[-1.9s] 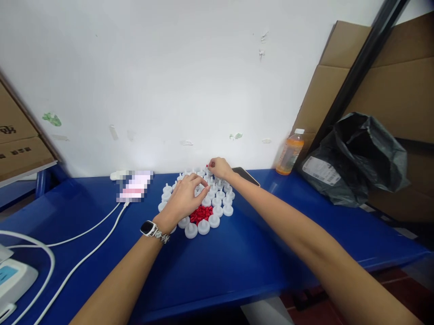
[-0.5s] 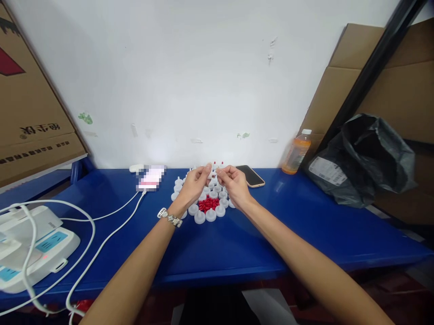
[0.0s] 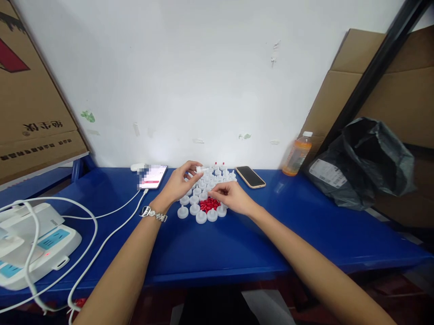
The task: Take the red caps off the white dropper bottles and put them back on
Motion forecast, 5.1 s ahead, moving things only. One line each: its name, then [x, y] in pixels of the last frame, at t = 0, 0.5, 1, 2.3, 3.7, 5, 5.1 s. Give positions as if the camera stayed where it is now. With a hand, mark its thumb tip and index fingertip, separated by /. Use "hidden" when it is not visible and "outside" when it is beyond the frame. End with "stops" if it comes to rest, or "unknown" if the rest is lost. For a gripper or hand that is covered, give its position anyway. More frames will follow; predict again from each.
white dropper nozzle: [200, 170] [214, 179] [221, 170] hidden hidden hidden hidden
small red cap: [223, 162] [223, 162] hidden [226, 156] [231, 167] hidden hidden
left hand: [202, 173]/[202, 167] [215, 180]/[214, 179] [213, 177]/[216, 168] [216, 175]/[215, 177] unknown
right hand: [210, 193]/[212, 199] [218, 175]/[219, 176] [222, 162]/[224, 164] [226, 162]/[224, 161] [226, 170]/[233, 175] [228, 161]/[225, 161] [226, 163]/[223, 163]

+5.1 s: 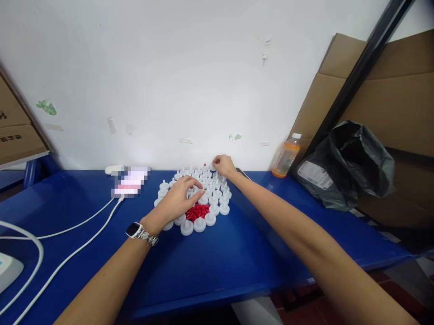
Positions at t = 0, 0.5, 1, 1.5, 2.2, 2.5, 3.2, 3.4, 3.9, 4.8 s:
white dropper nozzle: [205, 170] [205, 170] [205, 167] [204, 182] [206, 182] [206, 183] [170, 170] [183, 177] [196, 186] [206, 173]
small red cap: [205, 164] [205, 164] [205, 161] [210, 177] [212, 179] [212, 179] [224, 174] [199, 197] hidden hidden
left hand: [205, 191]/[203, 191] [203, 188]/[201, 189] [201, 184]/[198, 188] [204, 188]/[202, 173] [210, 190]/[210, 177] [211, 191]/[210, 178] [180, 168]/[182, 174] [189, 182]/[186, 175] [202, 191]/[197, 184] [203, 196]/[198, 194]
right hand: [216, 165]/[213, 165] [212, 166]/[210, 164] [207, 164]/[205, 164] [209, 177]/[212, 178] [212, 175]/[213, 190] [211, 176]/[212, 192] [222, 173]/[223, 191] [202, 193]/[205, 202] [203, 185]/[204, 184] [207, 166]/[204, 166]

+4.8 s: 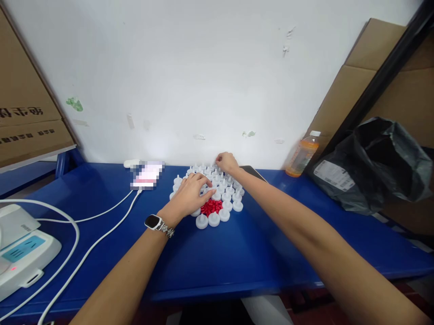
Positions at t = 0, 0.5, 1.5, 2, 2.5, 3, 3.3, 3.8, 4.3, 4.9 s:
left hand: [217, 191]/[212, 189] [214, 191]/[213, 183] [208, 217]/[208, 216] [206, 214]/[205, 213] [209, 210]/[206, 210] [206, 218]/[204, 218] stops
right hand: [219, 163]/[216, 163] [221, 163]/[218, 163] [222, 208]/[221, 207] [216, 214]/[216, 213] [216, 208]/[217, 209] [209, 207]/[212, 206] [211, 204]/[214, 208] [206, 216]/[208, 216] stops

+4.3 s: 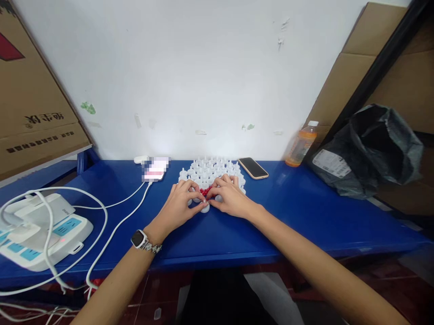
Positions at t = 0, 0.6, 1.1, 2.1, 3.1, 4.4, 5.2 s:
white dropper nozzle: [219, 201] [219, 201] [219, 201] [219, 201] [219, 201] [201, 188] [204, 186]
white dropper nozzle: [205, 208] [205, 207] [205, 208] [212, 178] [230, 210] [227, 205] [227, 205]
small red cap: [207, 199] [209, 199] [208, 199] [221, 176] [228, 200] hidden [228, 199]
left hand: [208, 203]/[205, 203] [208, 203]/[205, 203] [207, 204]/[206, 204] [211, 176]/[211, 186] [215, 208]/[209, 203] [208, 191]/[206, 187] [213, 188]/[207, 186]
right hand: [208, 201]/[208, 201] [209, 200]/[211, 201] [209, 201]/[209, 201] [220, 176]/[224, 180] [224, 203]/[225, 203] [214, 194]/[217, 196] [212, 177]/[216, 184]

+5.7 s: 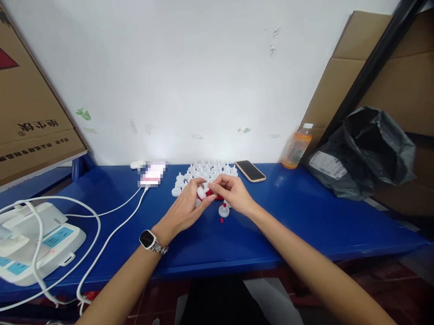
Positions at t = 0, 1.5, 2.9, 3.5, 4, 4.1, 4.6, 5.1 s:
white dropper nozzle: [202, 192] [210, 206] stops
white dropper nozzle: hidden [201, 187] [199, 184] [194, 183] [199, 186] [200, 195] [195, 209] [198, 209]
white dropper nozzle: hidden hidden hidden hidden hidden [181, 206] [181, 206] [196, 190]
small red cap: [209, 189] [211, 200] stops
small red cap: hidden [204, 181] [204, 182] [197, 177] [200, 178] [200, 187] [196, 203] [198, 203]
small red cap: [222, 220] [222, 220] [222, 220] [222, 220] [222, 220] [222, 220] [222, 220] [205, 188]
left hand: [208, 193]/[205, 185] [200, 183]/[204, 188] [202, 182]/[202, 183] [196, 180]/[197, 187] [189, 173]/[197, 178] [182, 173]/[188, 180] [187, 201]/[186, 202] [197, 187]/[199, 188]
right hand: [208, 184]/[213, 191] [205, 180]/[210, 183] [204, 180]/[210, 186] [197, 176]/[206, 183] [201, 178]/[207, 183] [199, 186]/[204, 190] [200, 215]/[198, 210] [207, 190]/[207, 192]

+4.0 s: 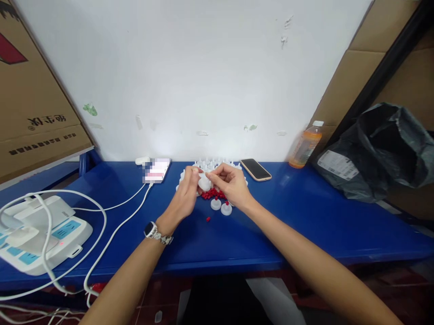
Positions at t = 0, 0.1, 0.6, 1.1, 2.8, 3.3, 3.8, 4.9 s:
white dropper nozzle: [205, 183] [206, 192] [201, 207] [204, 208] stops
white dropper nozzle: hidden [186, 203] [186, 203] [201, 188] hidden [205, 177] [202, 178] [196, 203]
small red cap: [207, 175] [207, 185] [202, 200] stops
small red cap: [208, 218] [208, 218] [208, 218] [212, 186] [207, 184] [211, 172] [205, 178] [196, 197]
left hand: [195, 170]/[202, 176] [188, 170]/[193, 177] [192, 199]/[190, 200] [203, 185]/[204, 185] unknown
right hand: [207, 176]/[213, 181] [205, 184]/[209, 188] [205, 213]/[203, 208] [213, 188]/[212, 190] [207, 181]/[216, 187] [213, 171]/[217, 178] [203, 179]/[211, 183] [208, 170]/[208, 173]

